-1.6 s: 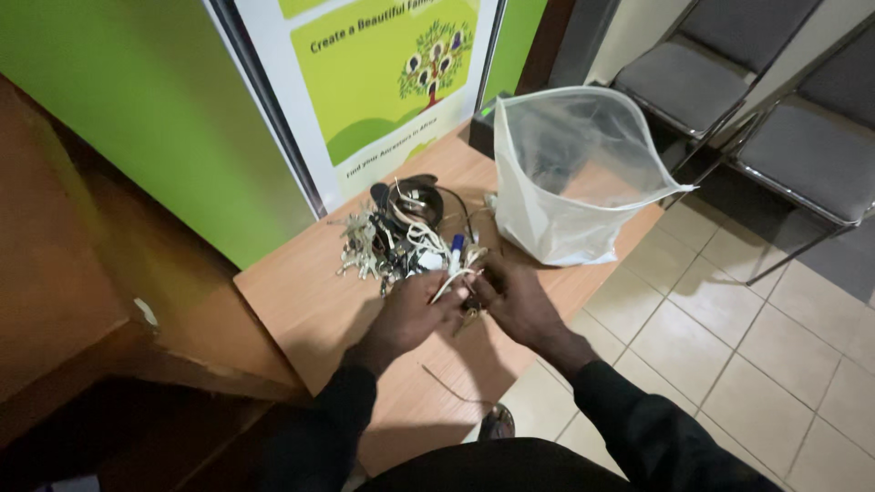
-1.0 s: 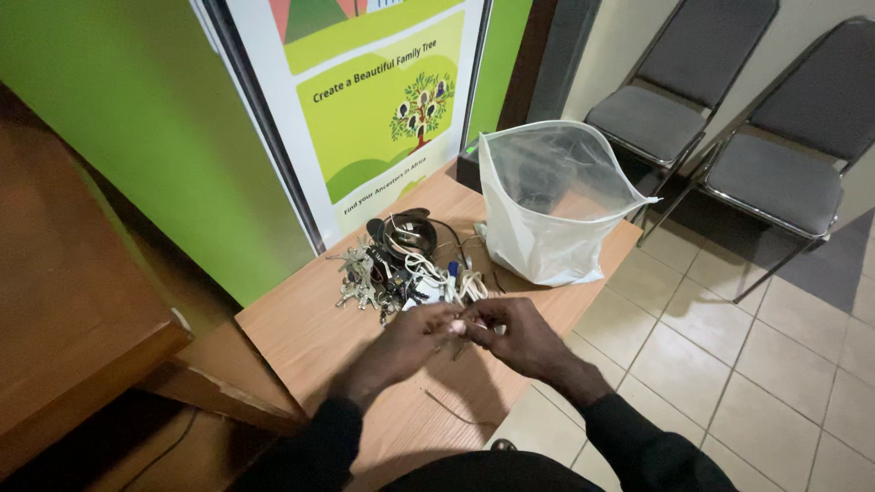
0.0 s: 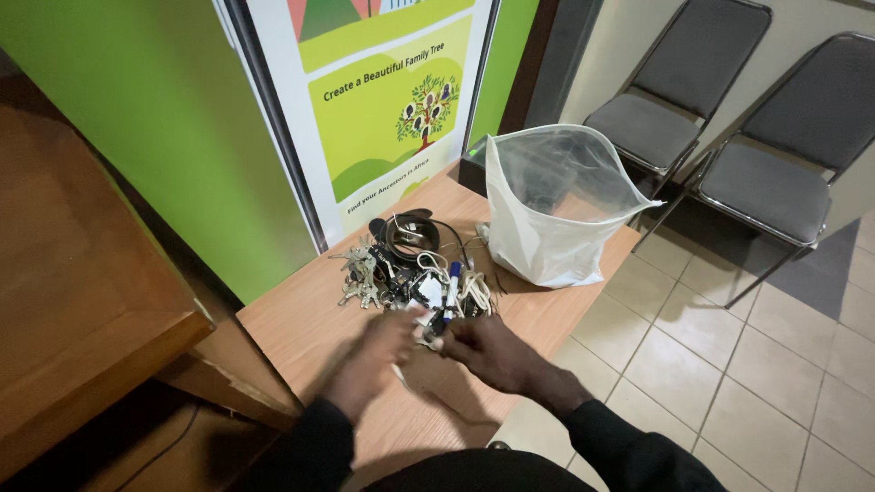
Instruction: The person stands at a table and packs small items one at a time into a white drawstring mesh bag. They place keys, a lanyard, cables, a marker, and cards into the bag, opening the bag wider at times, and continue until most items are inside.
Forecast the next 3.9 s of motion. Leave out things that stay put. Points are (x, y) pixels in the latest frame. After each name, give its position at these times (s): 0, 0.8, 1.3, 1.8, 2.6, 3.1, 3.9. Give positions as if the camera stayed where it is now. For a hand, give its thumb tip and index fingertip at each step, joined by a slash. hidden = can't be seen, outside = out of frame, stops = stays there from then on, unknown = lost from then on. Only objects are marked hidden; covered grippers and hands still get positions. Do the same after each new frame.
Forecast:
white cord: (421, 335) (387, 312) (427, 327) (402, 312) (427, 328) (388, 332) (387, 334)
left hand: (413, 311)/(423, 317) (343, 305)/(360, 313) (418, 307)/(430, 315) (287, 280)/(302, 273) (289, 289)/(299, 297) (435, 328)/(459, 333) (433, 315)/(453, 307)
right hand: (443, 343)/(450, 354) (482, 331)/(486, 348) (454, 343)/(464, 354) (542, 344)/(547, 368) (600, 355)/(597, 386) (488, 320)/(479, 328) (482, 345)/(483, 358)

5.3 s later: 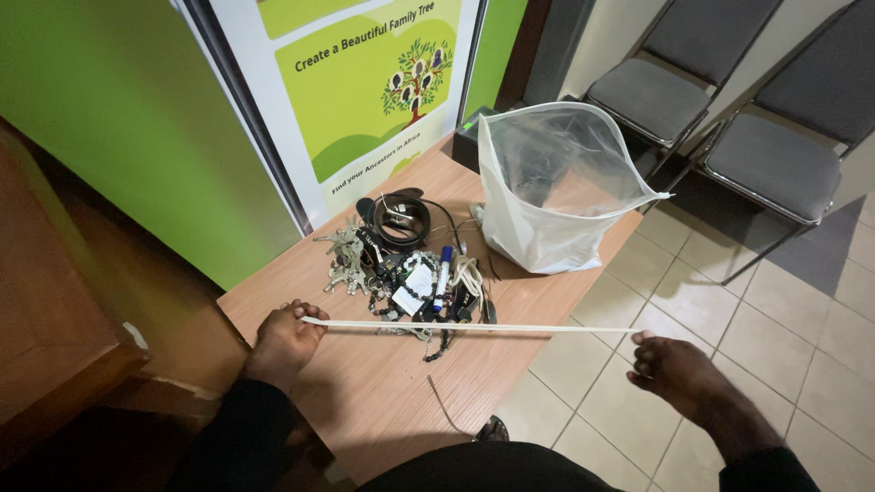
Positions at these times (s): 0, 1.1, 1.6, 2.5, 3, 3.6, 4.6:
white cord: (468, 327) (480, 338) (479, 319) (471, 319) (450, 301) (461, 323) (495, 305)
left hand: (289, 305)/(296, 308) (479, 342)/(491, 322) (483, 325)/(486, 300) (463, 317)/(458, 332) (436, 272)/(460, 293) (445, 277)/(476, 294) (476, 284)/(486, 293)
right hand: (641, 340)/(631, 344) (482, 321)/(466, 332) (497, 319)/(479, 330) (468, 338)/(457, 294) (474, 315)/(471, 341) (507, 276)/(468, 305) (517, 314)/(507, 346)

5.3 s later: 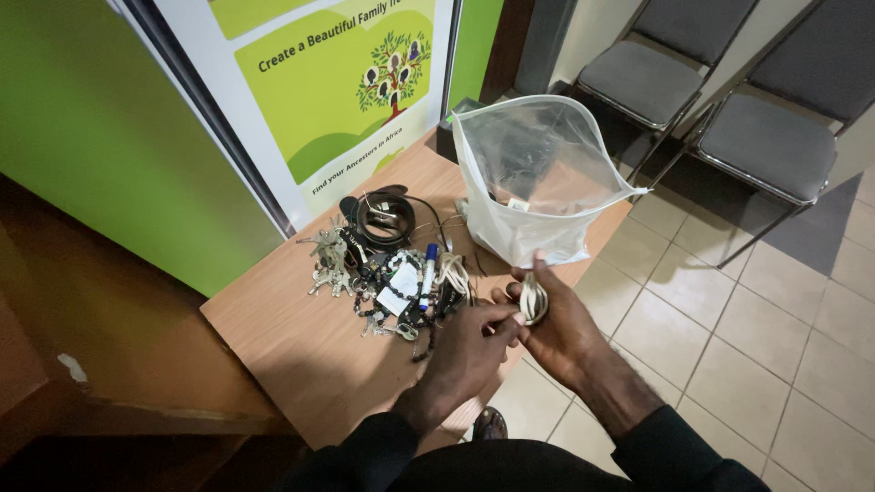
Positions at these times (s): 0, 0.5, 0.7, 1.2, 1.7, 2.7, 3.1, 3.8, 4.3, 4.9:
white cord: (532, 301) (525, 293) (526, 279) (519, 294) (511, 310) (553, 175) hidden hidden hidden hidden
sunglasses with one lens: hidden hidden (476, 307) (476, 307) (476, 307) (476, 307) (476, 307) (476, 307) (476, 307) (492, 328)
left hand: (520, 326)/(525, 325) (466, 296)/(488, 296) (442, 289)/(458, 280) (448, 298)/(463, 285) (442, 297)/(458, 282) (432, 296)/(448, 281) (431, 299)/(446, 287) (415, 376)/(424, 373) (424, 365)/(432, 363) (424, 347)/(431, 342)
right hand: (544, 263)/(516, 279) (529, 277)/(504, 268) (517, 274)/(501, 269) (531, 259)/(533, 300) (525, 252)/(500, 297) (651, 139)/(555, 185) (640, 136)/(538, 148) (486, 362)/(460, 362) (491, 350)/(491, 329) (511, 345)/(516, 345)

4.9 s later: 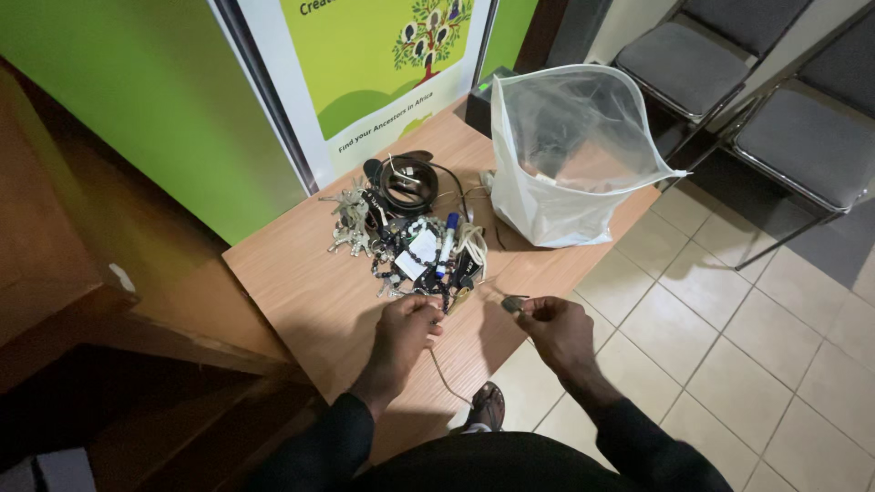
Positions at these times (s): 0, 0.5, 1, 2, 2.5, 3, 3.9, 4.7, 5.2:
sunglasses with one lens: (503, 298) (477, 329) (465, 322) (483, 322) (492, 314) (490, 314) (484, 317) (490, 292) (508, 274)
left hand: (434, 310)/(441, 306) (447, 328)/(455, 324) (431, 308)/(435, 301) (425, 299)/(426, 320) (443, 308)/(449, 326) (445, 313)/(460, 324) (441, 291)/(459, 326) (436, 290)/(452, 314) (438, 284)/(454, 279)
right hand: (519, 318)/(524, 319) (511, 337)/(513, 338) (496, 326)/(504, 339) (523, 327)/(517, 331) (538, 312)/(533, 300) (536, 312)/(532, 308) (527, 315)/(516, 306) (545, 312)/(531, 299) (562, 302)/(553, 290)

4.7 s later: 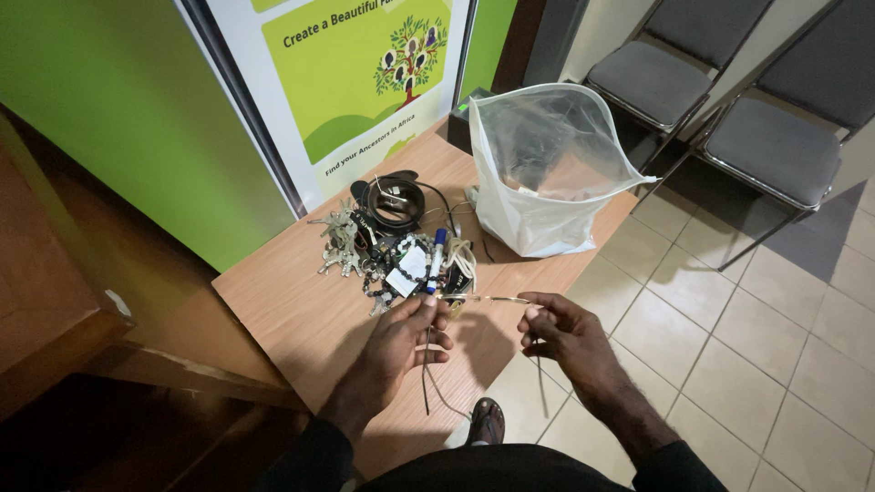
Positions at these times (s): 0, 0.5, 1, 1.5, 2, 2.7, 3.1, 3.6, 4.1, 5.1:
sunglasses with one lens: (481, 298) (495, 280) (485, 287) (479, 283) (484, 283) (480, 297) (476, 298) (477, 294) (473, 303) (571, 158)
left hand: (429, 301)/(446, 323) (430, 294)/(446, 288) (434, 316)/(446, 311) (429, 309)/(440, 304) (427, 307)/(432, 289) (425, 303)/(437, 292) (421, 297)/(432, 299) (424, 293)/(432, 301) (420, 290)/(430, 305) (466, 187)/(487, 202)
right hand: (536, 316)/(522, 305) (551, 305)/(542, 294) (554, 296)/(548, 279) (548, 293)/(541, 279) (553, 291)/(540, 287) (548, 309)/(529, 304) (542, 303)/(524, 303) (531, 298)/(523, 304) (527, 306)/(516, 306) (628, 162)/(622, 168)

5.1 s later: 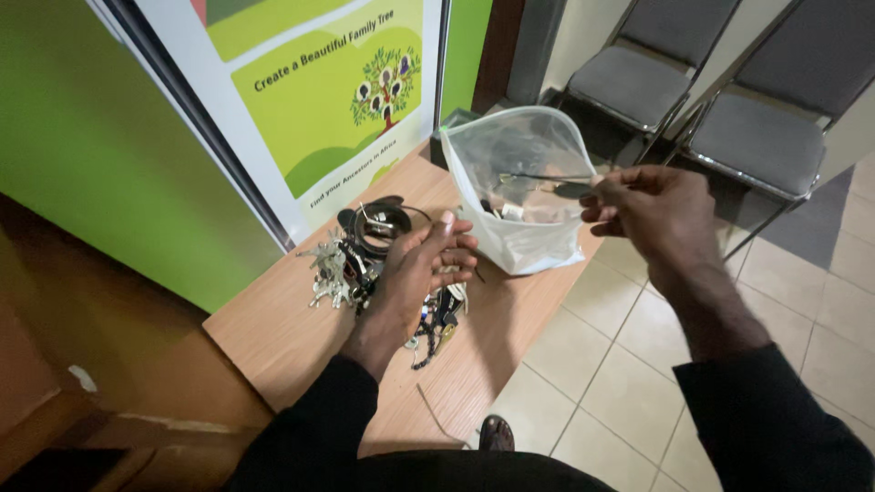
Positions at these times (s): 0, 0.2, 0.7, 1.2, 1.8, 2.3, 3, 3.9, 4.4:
white marker with blue cap: (424, 282) (424, 282) (424, 282) (424, 282) (424, 282) (424, 282) (424, 282) (430, 284) (387, 261)
left hand: (446, 218)/(469, 230) (446, 225)/(468, 235) (416, 267)/(437, 272) (424, 360)/(439, 363) (444, 368)/(445, 367) (447, 316)/(440, 304) (420, 335)/(423, 323) (441, 343)/(432, 321) (396, 299)/(396, 290)
right hand: (602, 183)/(598, 189) (580, 184)/(580, 193) (571, 195)/(562, 189) (492, 383)/(481, 378) (480, 404)/(470, 398) (489, 371)/(479, 367) (482, 366)/(472, 364) (491, 391)/(481, 389) (494, 397)/(484, 395)

